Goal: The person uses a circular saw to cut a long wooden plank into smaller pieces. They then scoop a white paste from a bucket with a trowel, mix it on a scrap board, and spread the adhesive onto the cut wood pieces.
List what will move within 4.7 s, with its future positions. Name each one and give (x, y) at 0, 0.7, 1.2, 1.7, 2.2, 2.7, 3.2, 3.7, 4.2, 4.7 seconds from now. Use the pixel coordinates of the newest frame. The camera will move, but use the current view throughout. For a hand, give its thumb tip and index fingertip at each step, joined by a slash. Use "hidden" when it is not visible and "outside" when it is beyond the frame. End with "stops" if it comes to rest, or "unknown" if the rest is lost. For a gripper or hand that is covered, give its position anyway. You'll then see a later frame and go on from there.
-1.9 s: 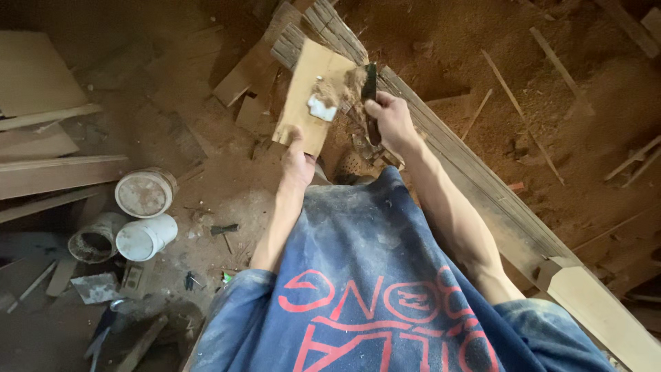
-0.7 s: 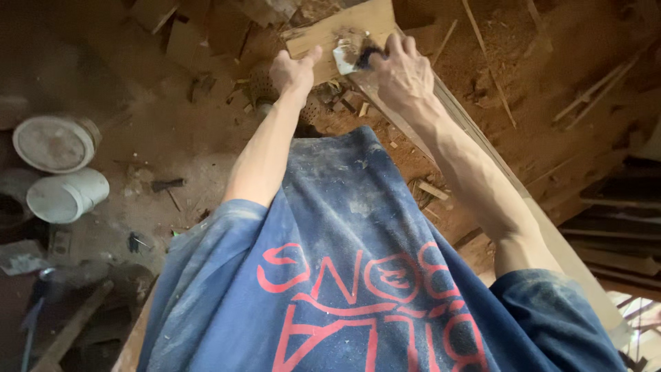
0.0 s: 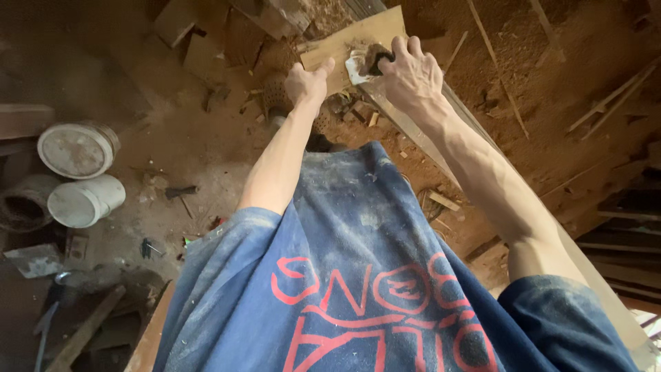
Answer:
small scrap mixing board: (353, 50) (357, 53) (360, 56) (362, 59) (361, 58) (359, 61) (360, 55) (360, 61) (323, 42) outside
putty knife with dark handle: (383, 61) (397, 62) (404, 75) (391, 71) (388, 66) (386, 66) (386, 73) (385, 85) (404, 58) (249, 17)
left hand: (332, 60)/(306, 70) (335, 68)/(312, 81) (335, 74)/(312, 85) (336, 75)/(316, 89) (338, 77)/(317, 90) (338, 73)/(315, 87) (338, 72)/(313, 86) (338, 75)/(315, 86) (295, 66)/(289, 64) (116, 20)/(116, 17)
right hand: (390, 79)/(383, 70) (409, 79)/(398, 68) (417, 91)/(411, 82) (405, 100)/(395, 76) (390, 97)/(389, 77) (396, 96)/(389, 79) (384, 99)/(379, 79) (387, 95)/(391, 83) (407, 67)/(401, 45) (254, 30)/(257, 4)

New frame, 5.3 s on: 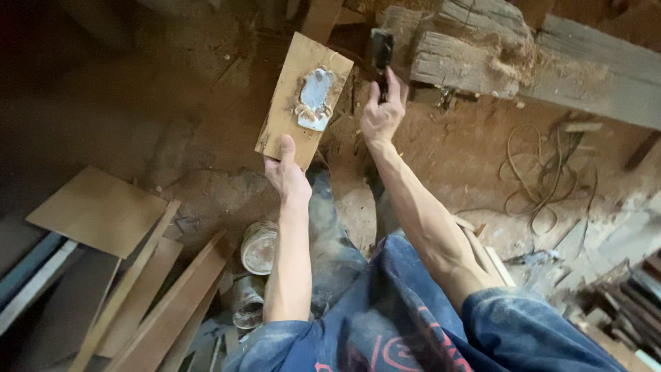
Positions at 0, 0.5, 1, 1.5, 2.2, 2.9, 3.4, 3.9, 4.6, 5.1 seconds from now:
small scrap mixing board: (305, 100) (313, 93) (320, 84) (300, 83) (340, 90) (296, 92) (309, 88) (296, 89) (533, 100) (575, 91)
putty knife with dark handle: (382, 66) (380, 60) (390, 67) (377, 87) (377, 96) (377, 66) (389, 73) (386, 96) (595, 125) (635, 104)
left hand: (285, 138)/(275, 132) (291, 129)/(276, 122) (297, 118)/(281, 113) (280, 114)/(266, 109) (313, 119)/(299, 108) (274, 123)/(259, 116) (284, 119)/(270, 110) (275, 120)/(263, 114) (510, 118)/(486, 104) (557, 105)/(521, 106)
right hand: (375, 85)/(389, 68) (374, 78)/(389, 63) (383, 88)/(398, 76) (376, 108)/(387, 92) (391, 117)/(388, 102) (371, 83)/(384, 71) (387, 94)/(398, 80) (386, 122)/(397, 107) (598, 144)/(617, 119) (641, 125)/(638, 103)

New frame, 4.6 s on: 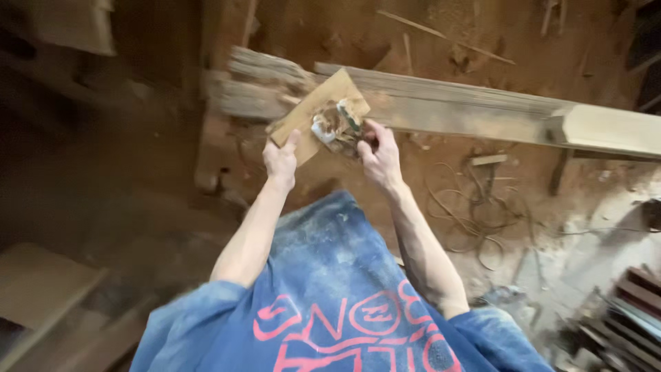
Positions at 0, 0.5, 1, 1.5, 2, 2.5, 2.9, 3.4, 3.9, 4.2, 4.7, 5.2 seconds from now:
small scrap mixing board: (318, 117) (384, 114) (382, 113) (385, 115) (385, 114) (385, 110) (381, 105) (388, 105) stops
putty knife with dark handle: (356, 126) (413, 114) (410, 110) (408, 121) (409, 117) (433, 110) (418, 96) (412, 99) (413, 97) (416, 100) (414, 107) (412, 100)
left hand: (299, 131)/(289, 125) (370, 125)/(351, 131) (369, 123)/(344, 135) (370, 123)/(344, 136) (372, 123)/(348, 135) (372, 121)/(354, 127) (369, 113)/(352, 126) (375, 114)/(360, 128) (373, 113)/(360, 127) (373, 116)/(356, 128) (375, 121)/(353, 137) (375, 121)/(349, 138)
right hand: (365, 140)/(369, 119) (426, 129)/(416, 114) (421, 124)/(412, 113) (415, 139)/(409, 115) (417, 133)/(415, 120) (454, 117)/(433, 107) (438, 96)/(425, 98) (434, 95)/(415, 101) (431, 98)/(418, 102) (442, 98)/(422, 97) (425, 129)/(418, 110) (426, 118)/(414, 100)

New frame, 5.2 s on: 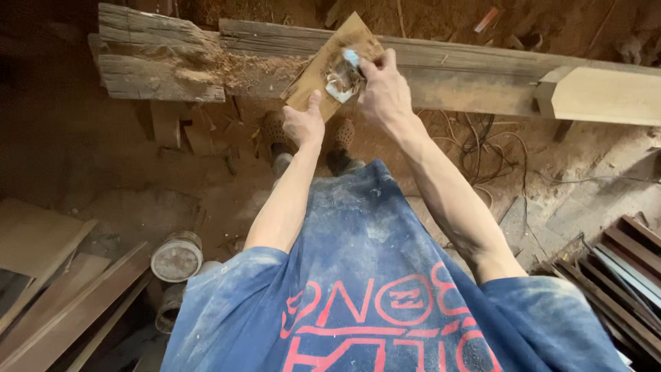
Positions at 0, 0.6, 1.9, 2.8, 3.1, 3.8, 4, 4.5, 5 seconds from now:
small scrap mixing board: (335, 68) (334, 70) (335, 69) (331, 71) (332, 71) (331, 69) (334, 69) (344, 75) (391, 88)
putty knife with dark handle: (357, 65) (357, 78) (366, 64) (352, 64) (368, 70) (353, 63) (361, 79) (381, 83) (459, 147)
left hand: (318, 89)/(292, 107) (319, 86)/(295, 102) (325, 85)/(300, 99) (322, 86)/(296, 101) (322, 88)/(297, 102) (322, 86)/(295, 102) (323, 86)/(298, 101) (322, 94)/(307, 99) (358, 111)/(345, 124)
right hand: (374, 90)/(361, 64) (374, 96)/(364, 74) (378, 80)/(374, 69) (371, 80)/(360, 62) (372, 89)/(364, 69) (368, 74)/(362, 62) (376, 86)/(377, 71) (393, 104)/(383, 87) (464, 159)/(467, 140)

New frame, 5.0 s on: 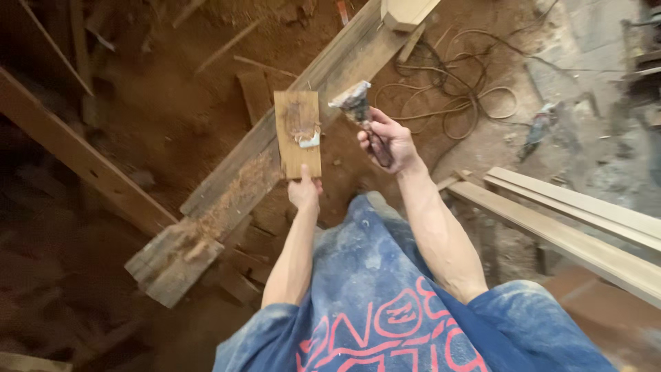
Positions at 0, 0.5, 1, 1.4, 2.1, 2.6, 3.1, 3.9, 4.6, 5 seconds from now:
putty knife with dark handle: (364, 121) (464, 74) outside outside outside outside outside outside outside outside
long pale grooved wooden plank: (409, 10) (409, 10) (409, 10) outside outside outside outside outside outside outside
left hand: (302, 165)/(307, 179) (400, 123)/(384, 132) outside outside outside outside outside outside outside outside
right hand: (374, 124)/(364, 111) (477, 74)/(463, 61) outside outside outside outside outside outside outside outside

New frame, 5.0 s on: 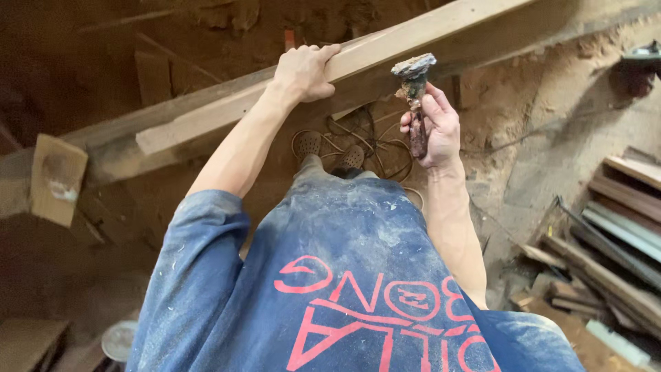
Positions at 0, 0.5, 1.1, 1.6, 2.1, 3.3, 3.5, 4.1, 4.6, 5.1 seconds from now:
putty knife with dark handle: (416, 101) (339, 106) (259, 136) (257, 138) (252, 136) (244, 127) (262, 128) (259, 114) (231, 131) (232, 125)
long pale grooved wooden plank: (372, 52) (371, 54) (282, 87) (286, 89) (286, 88) (275, 89) (281, 88) (292, 89) (286, 89) (287, 103)
left hand: (323, 85)/(332, 46) (218, 128)/(207, 96) (214, 132)/(206, 110) (213, 131)/(207, 110) (213, 130)/(207, 111) (197, 139)/(192, 118) (197, 140)/(193, 119) (194, 133)/(194, 118) (197, 138)/(193, 118) (204, 148)/(195, 130)
right hand: (428, 98)/(421, 83) (333, 118)/(339, 90) (257, 146)/(262, 126) (258, 150)/(264, 131) (251, 148)/(259, 131) (246, 138)/(251, 118) (264, 139)/(269, 119) (259, 127)/(267, 106) (232, 146)/(237, 123) (245, 132)/(227, 123)

